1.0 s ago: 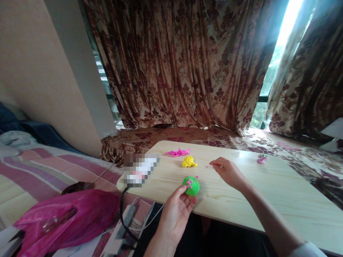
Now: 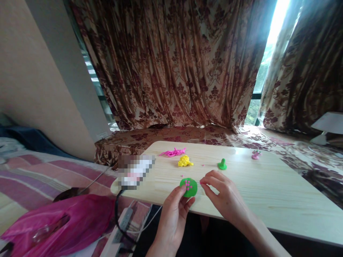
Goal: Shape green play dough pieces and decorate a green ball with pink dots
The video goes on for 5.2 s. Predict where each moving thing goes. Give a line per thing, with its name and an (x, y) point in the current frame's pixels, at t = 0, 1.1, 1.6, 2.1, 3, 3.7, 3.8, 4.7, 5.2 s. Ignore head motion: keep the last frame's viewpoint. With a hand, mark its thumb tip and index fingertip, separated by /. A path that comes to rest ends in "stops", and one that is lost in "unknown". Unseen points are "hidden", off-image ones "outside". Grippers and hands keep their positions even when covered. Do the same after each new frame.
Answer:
green dough cap with pink dots: (189, 188) (192, 190) (185, 188) (177, 183) (188, 184) (190, 186) (190, 186) (193, 187) (196, 195)
tiny pink dough dot: (203, 165) (203, 165) (203, 165) (203, 166) (192, 181) (192, 179) (192, 179) hidden hidden
left hand: (186, 187)/(186, 184) (187, 189)/(188, 186) (182, 187)/(182, 183) (173, 185)/(171, 182) (184, 186)/(182, 182) (186, 188)/(183, 184) (185, 188)/(183, 184) (189, 190)/(188, 185) (188, 187)/(192, 184)
right hand: (205, 185)/(201, 186) (208, 189)/(194, 185) (212, 166)/(203, 163) (202, 165)/(202, 165) (196, 185)/(191, 183) (203, 185)/(190, 178) (203, 186)/(190, 178) (202, 180)/(197, 186) (195, 179)/(191, 183)

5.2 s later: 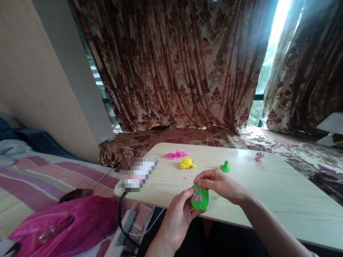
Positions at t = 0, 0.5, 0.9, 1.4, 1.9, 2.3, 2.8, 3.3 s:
green dough cap with pink dots: (199, 198) (168, 182) (171, 185) (190, 186) (191, 187) (192, 187) (192, 189) (193, 190)
tiny pink dough dot: (184, 178) (184, 178) (186, 180) (197, 186) (195, 186) hidden hidden hidden
left hand: (192, 190)/(196, 187) (164, 183)/(165, 179) (168, 184)/(169, 180) (187, 188)/(187, 184) (188, 191)/(189, 185) (189, 191)/(190, 186) (192, 191)/(195, 188) (190, 192)/(193, 188)
right hand: (198, 182)/(195, 185) (192, 177)/(190, 181) (189, 179)/(188, 184) (201, 189)/(197, 188) (202, 193)/(196, 186) (204, 197)/(193, 186) (204, 194)/(192, 185) (207, 198)/(194, 186)

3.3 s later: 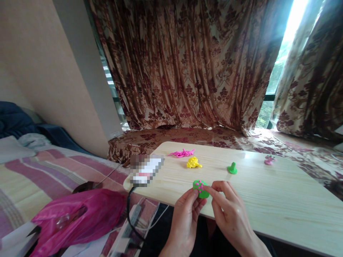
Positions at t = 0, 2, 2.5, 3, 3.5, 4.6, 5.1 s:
green dough cap with pink dots: (201, 189) (216, 183) (217, 183) (199, 176) stops
large pink dough lump: (183, 153) (183, 153) (183, 153) (183, 153) (187, 152) (206, 157) (213, 156)
left hand: (197, 191)/(201, 187) (208, 178)/(208, 174) (207, 175)/(208, 172) (193, 169)/(194, 169) (190, 144)/(189, 142) (211, 163)/(212, 159) (216, 162)/(214, 159)
right hand: (215, 198)/(202, 185) (223, 178)/(219, 173) (223, 178)/(219, 175) (224, 184)/(220, 180) (225, 186)/(222, 185) (229, 152)/(224, 153) (223, 155)/(222, 156)

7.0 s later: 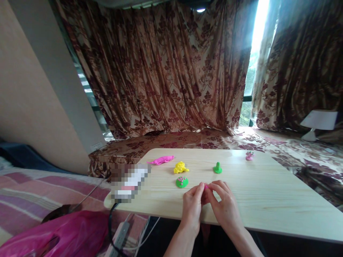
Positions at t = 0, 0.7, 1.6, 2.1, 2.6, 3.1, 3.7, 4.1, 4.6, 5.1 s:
small pink dough piece: (206, 186) (207, 188) (203, 187) (204, 190) (204, 188) (204, 185) (191, 190) hidden hidden hidden
left hand: (203, 184)/(210, 187) (206, 188)/(211, 187) (202, 186)/(205, 189) (202, 186)/(209, 189) (205, 187)/(212, 191) (200, 187)/(207, 187) (185, 181)/(196, 173) stops
right hand: (209, 189)/(206, 189) (210, 185)/(208, 188) (209, 192)/(204, 189) (207, 194)/(200, 187) (208, 190)/(204, 190) (206, 189)/(201, 187) (198, 204)/(190, 188) (195, 208)/(189, 188) (192, 212)/(185, 192) (198, 203)/(193, 203)

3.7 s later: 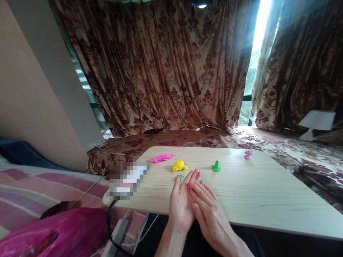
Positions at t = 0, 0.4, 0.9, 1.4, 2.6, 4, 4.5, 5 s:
right hand: (197, 202)/(190, 185) (195, 205)/(188, 186) (192, 208)/(185, 189) (198, 200)/(192, 200) (187, 202)/(182, 181) (184, 190)/(184, 169) (182, 201)/(181, 176) (186, 195)/(184, 174)

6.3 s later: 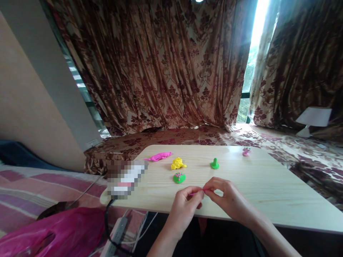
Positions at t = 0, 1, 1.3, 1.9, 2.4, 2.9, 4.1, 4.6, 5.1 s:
small pink dough piece: (200, 191) (194, 188) (198, 189) (190, 186) (190, 187) (196, 188) (198, 185) (194, 187) (197, 186)
left hand: (203, 191)/(207, 194) (198, 188)/(199, 187) (198, 187)/(201, 193) (193, 185)/(194, 189) (193, 185)/(193, 185) (196, 187)/(199, 192) (199, 186)/(202, 192) (196, 187)/(197, 186) (196, 186)/(199, 190)
right hand: (207, 190)/(203, 194) (213, 184)/(206, 180) (205, 189)/(201, 191) (212, 180)/(210, 183) (207, 178)/(201, 178) (201, 190)/(194, 187) (205, 185)/(201, 189) (211, 183)/(208, 186) (204, 189)/(199, 187)

